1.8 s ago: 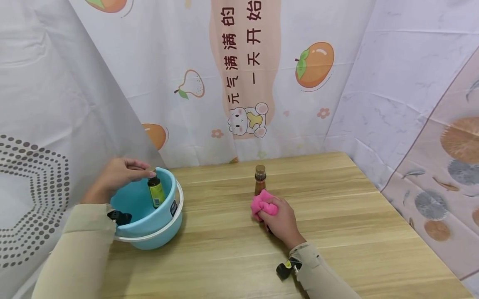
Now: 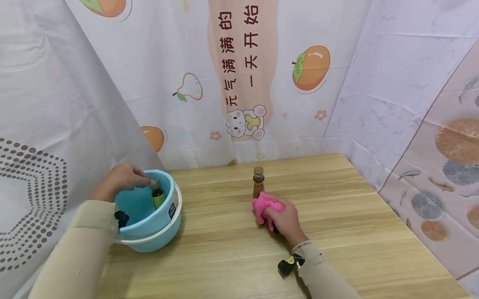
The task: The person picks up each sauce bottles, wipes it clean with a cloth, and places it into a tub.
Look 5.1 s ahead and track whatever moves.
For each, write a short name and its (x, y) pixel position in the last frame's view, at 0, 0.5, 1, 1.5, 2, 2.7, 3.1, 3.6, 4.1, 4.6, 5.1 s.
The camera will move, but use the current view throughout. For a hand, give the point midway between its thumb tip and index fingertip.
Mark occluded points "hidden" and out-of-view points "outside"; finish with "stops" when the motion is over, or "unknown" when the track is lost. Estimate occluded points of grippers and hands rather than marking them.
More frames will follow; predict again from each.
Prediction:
small brown sauce bottle with gold cap: (258, 183) (258, 183) (258, 183) (259, 185) (254, 188) (250, 194) (250, 195) stops
pink cloth: (266, 206) (283, 193) (289, 191) (288, 190) (287, 190) (270, 183) (263, 190) (261, 193) (261, 199) stops
left hand: (147, 185) (184, 161) (249, 169) (260, 171) (254, 174) (250, 179) (249, 179) (248, 181) stops
right hand: (263, 209) (278, 199) (283, 195) (283, 194) (281, 192) (267, 181) (259, 187) (256, 189) (254, 198) stops

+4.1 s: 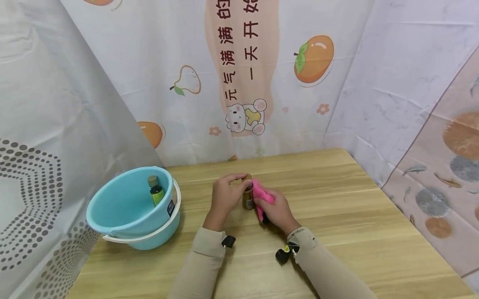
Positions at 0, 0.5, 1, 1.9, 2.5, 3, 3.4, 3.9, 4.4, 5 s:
left hand: (248, 179) (245, 174) (245, 177) (241, 183) stops

